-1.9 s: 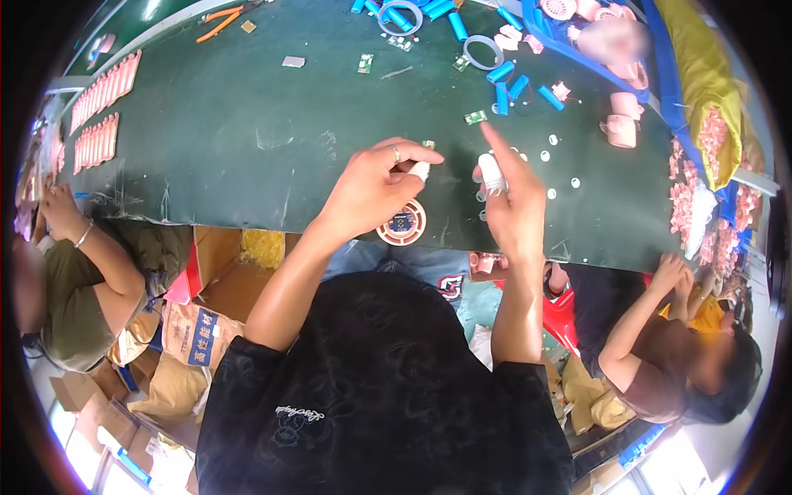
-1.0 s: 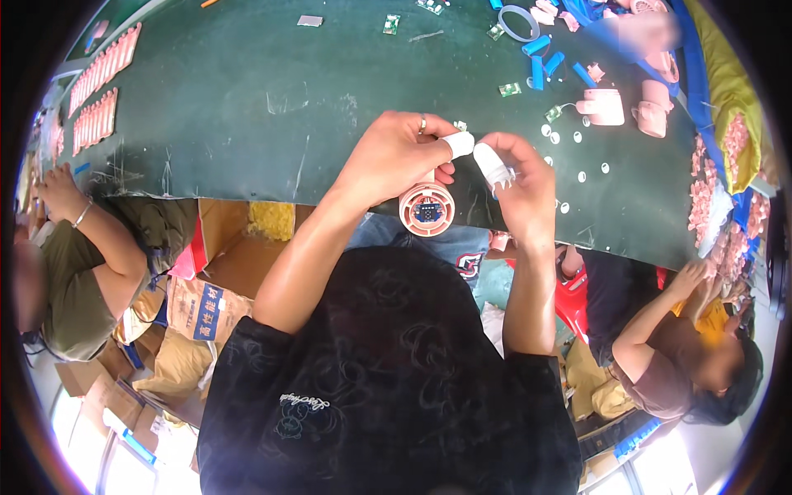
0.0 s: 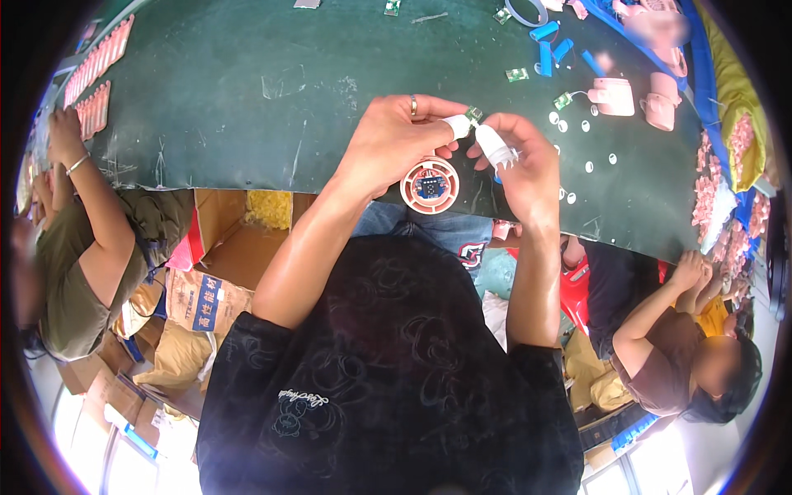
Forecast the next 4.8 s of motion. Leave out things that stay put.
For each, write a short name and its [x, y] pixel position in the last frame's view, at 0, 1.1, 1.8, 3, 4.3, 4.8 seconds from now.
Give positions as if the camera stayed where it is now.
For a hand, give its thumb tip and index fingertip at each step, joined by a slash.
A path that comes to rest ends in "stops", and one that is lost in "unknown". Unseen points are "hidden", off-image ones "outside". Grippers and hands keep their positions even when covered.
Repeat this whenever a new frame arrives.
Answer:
pink round fan housing with wired circuit board: [429, 184] [435, 182] [436, 184] [451, 89] [456, 108] [446, 116]
blue cylindrical battery: [497, 177] [498, 165] [494, 165] [540, 179] hidden hidden
grey plastic ring: [526, 9] [526, 9] [526, 9] [505, 123] [537, 128] [485, 123]
left hand: [450, 128]/[458, 116] [455, 128]/[462, 112] [453, 129]/[462, 114] [467, 146]/[488, 116] [461, 143]/[460, 74] [445, 151]/[457, 88]
right hand: [481, 136]/[479, 125] [484, 128]/[480, 116] [482, 124]/[477, 116] [526, 144]/[523, 122] [501, 162]/[541, 87] [489, 160]/[501, 91]

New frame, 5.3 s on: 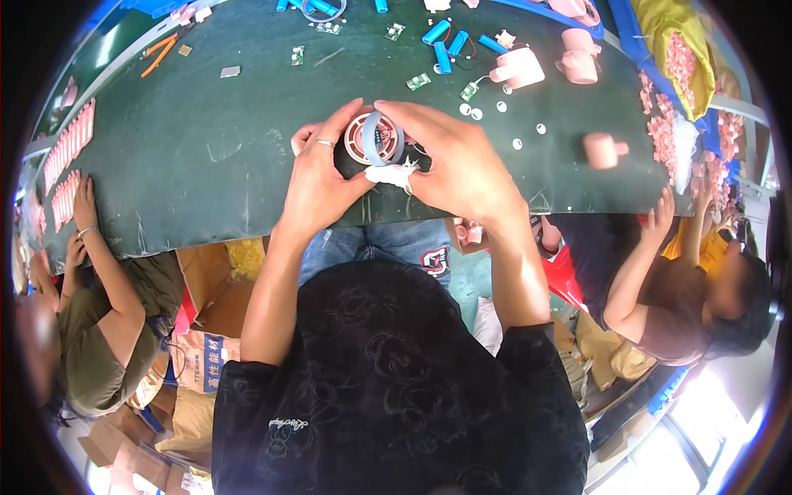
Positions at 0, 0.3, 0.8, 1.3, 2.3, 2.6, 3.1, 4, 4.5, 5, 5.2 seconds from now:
pink round fan housing with wired circuit board: [369, 139] [372, 138] [380, 133] [378, 136] [383, 144] [379, 145] [388, 140] [368, 174] [141, 156] [126, 157] [126, 157]
blue cylindrical battery: hidden hidden hidden hidden hidden hidden hidden hidden [201, 68] [141, 75] [141, 75]
grey plastic ring: [382, 139] [365, 140] [376, 134] [375, 137] [380, 143] [377, 145] [387, 142] [386, 167] [137, 156] [121, 158] [121, 158]
pink round fan housing with wired circuit board: [603, 151] [603, 151] [603, 151] [603, 151] [603, 151] [603, 151] [603, 151] [603, 151] [468, 107] [362, 183] [346, 192]
left hand: [381, 171]/[363, 103] [374, 169]/[360, 95] [361, 139]/[360, 98] [356, 141]/[357, 92] [368, 148]/[371, 122] [365, 151]/[370, 126] [374, 133]/[369, 94] [359, 150]/[360, 140] [165, 145]/[140, 139] [358, 120]/[377, 119] [370, 123]/[386, 124]
right hand: [408, 163]/[387, 106] [400, 151]/[380, 111] [412, 144]/[387, 108] [395, 122]/[394, 109] [401, 170]/[399, 126] [407, 149]/[403, 128] [414, 127]/[401, 112] [380, 162]/[401, 130] [470, 124]/[491, 91] [394, 192]/[388, 159] [489, 99]/[494, 69]

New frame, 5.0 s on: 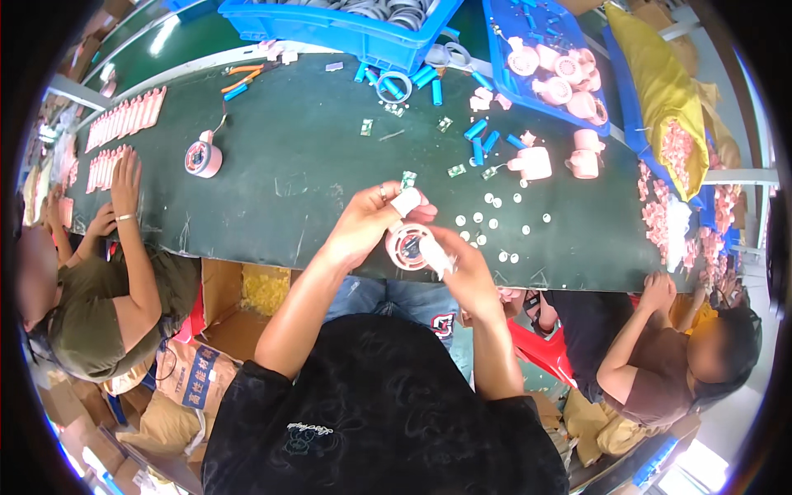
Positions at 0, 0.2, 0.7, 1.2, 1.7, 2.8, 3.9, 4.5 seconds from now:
pink round fan housing with wired circuit board: [410, 245] [393, 250] [390, 249] [393, 254] [395, 264] [403, 267] stops
pink round fan housing with wired circuit board: [532, 163] [537, 162] hidden hidden hidden [550, 167] stops
blue cylindrical battery: [516, 142] [516, 142] [516, 142] [516, 142] [504, 205] [442, 238] [439, 242] [454, 238]
left hand: [410, 194]/[422, 196] [417, 198]/[427, 201] [409, 192]/[419, 182] [412, 201]/[418, 189] [417, 211]/[435, 206] [424, 209]/[430, 202] [421, 201]/[424, 200] [415, 205]/[418, 184]
right hand: [426, 258]/[424, 230] [511, 192]/[518, 167] [555, 202]/[557, 177] [550, 132]/[550, 128] [524, 160]/[511, 145] [442, 216]/[438, 203] [434, 214]/[432, 201] [443, 214]/[444, 202]

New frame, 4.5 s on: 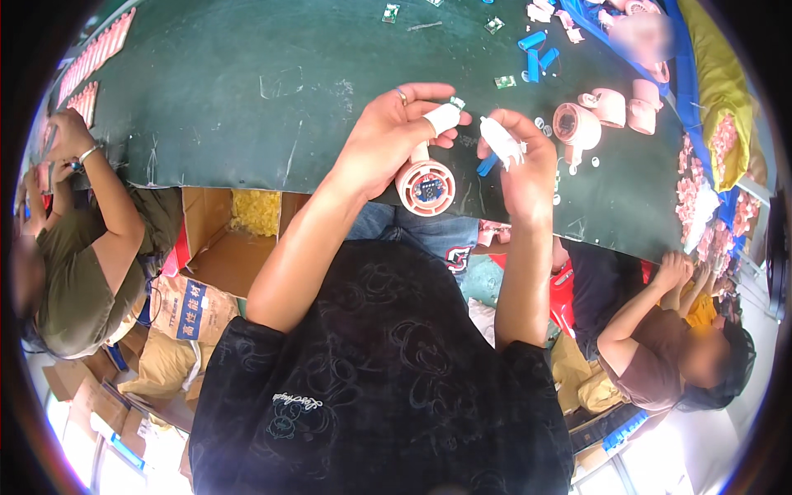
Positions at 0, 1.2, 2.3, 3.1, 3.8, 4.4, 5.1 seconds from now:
pink round fan housing with wired circuit board: [426, 187] [429, 190] [436, 169] [431, 101] stops
blue cylindrical battery: [488, 162] [476, 167] [490, 164] [494, 202] stops
grey plastic ring: outside outside outside outside outside [505, 140] [483, 119]
pink round fan housing with wired circuit board: [577, 125] [577, 125] [577, 125] [586, 148] stops
left hand: [448, 115]/[451, 91] [445, 123]/[455, 109] [455, 164]/[462, 95] [435, 132]/[419, 50] [436, 130]/[413, 58] [446, 166]/[474, 160] [433, 136]/[421, 74]
right hand: [481, 132]/[482, 117] [471, 128]/[468, 117] [499, 127]/[497, 119] [580, 162]/[614, 130] [526, 47]/[525, 23] [499, 187]/[514, 100] [468, 152]/[489, 84]

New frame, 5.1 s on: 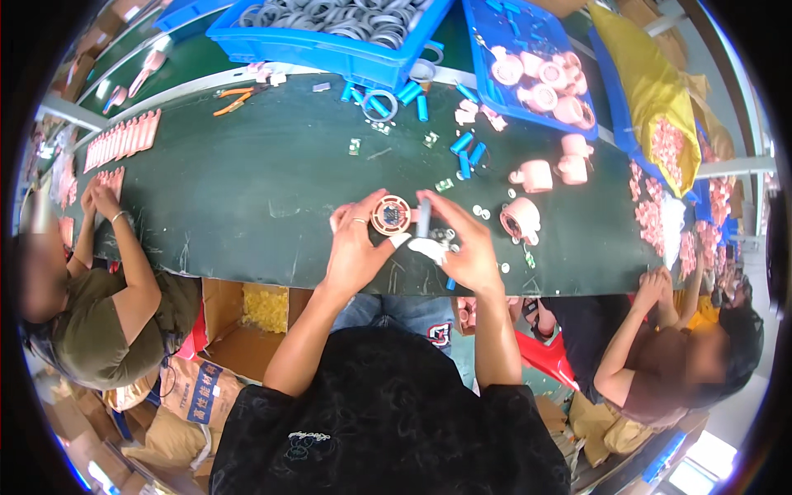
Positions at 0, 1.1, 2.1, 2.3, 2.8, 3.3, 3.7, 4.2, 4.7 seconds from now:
pink round fan housing with wired circuit board: [391, 215] [390, 215] [395, 213] [394, 210] [400, 210] [397, 211] [400, 209] [409, 242] [350, 232]
blue cylindrical battery: [452, 283] [452, 283] [452, 283] [452, 283] [452, 283] [452, 283] [452, 283] [413, 273] [401, 278]
grey plastic ring: [423, 219] [387, 214] [394, 214] [393, 210] [399, 212] [397, 212] [399, 211] [424, 246] [366, 233]
left hand: [398, 237]/[381, 191] [393, 240]/[374, 185] [380, 221]/[382, 182] [385, 215]/[383, 177] [386, 203]/[388, 180] [386, 205]/[385, 181] [391, 196]/[390, 179] [392, 215]/[391, 218] [338, 217]/[354, 215]
right hand: [423, 245]/[428, 190] [416, 231]/[396, 194] [413, 205]/[411, 198] [407, 191]/[408, 188] [416, 209]/[409, 190] [412, 204]/[406, 197] [420, 196]/[413, 191] [430, 238]/[439, 201] [450, 240]/[454, 207]

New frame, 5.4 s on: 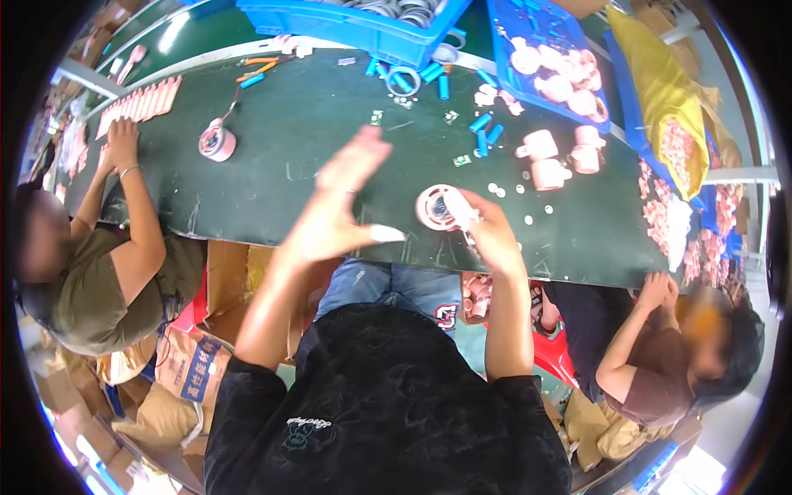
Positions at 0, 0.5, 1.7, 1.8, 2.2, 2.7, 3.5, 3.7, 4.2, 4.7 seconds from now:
pink round fan housing with wired circuit board: [439, 207] [366, 206] [369, 209] [369, 209] [362, 214] [394, 236] [402, 249] stops
blue cylindrical battery: hidden hidden [445, 177] [477, 216] [464, 235] [460, 230] stops
left hand: [388, 222]/[380, 143] [382, 220]/[359, 182] [391, 161]/[392, 143] [391, 167]/[384, 151] [402, 180]/[399, 164] [426, 187]/[430, 173] [434, 196]/[435, 195] [425, 192]/[431, 180] [426, 196]/[429, 189] [426, 197]/[432, 189]
right hand: [454, 206]/[447, 192] [459, 142]/[464, 121] [461, 171]/[460, 164] [467, 188]/[466, 179] [460, 200]/[454, 196] [447, 199]/[444, 197] [448, 204]/[448, 193] [450, 198]/[451, 193] [445, 198]/[444, 193] [446, 198]/[441, 192]

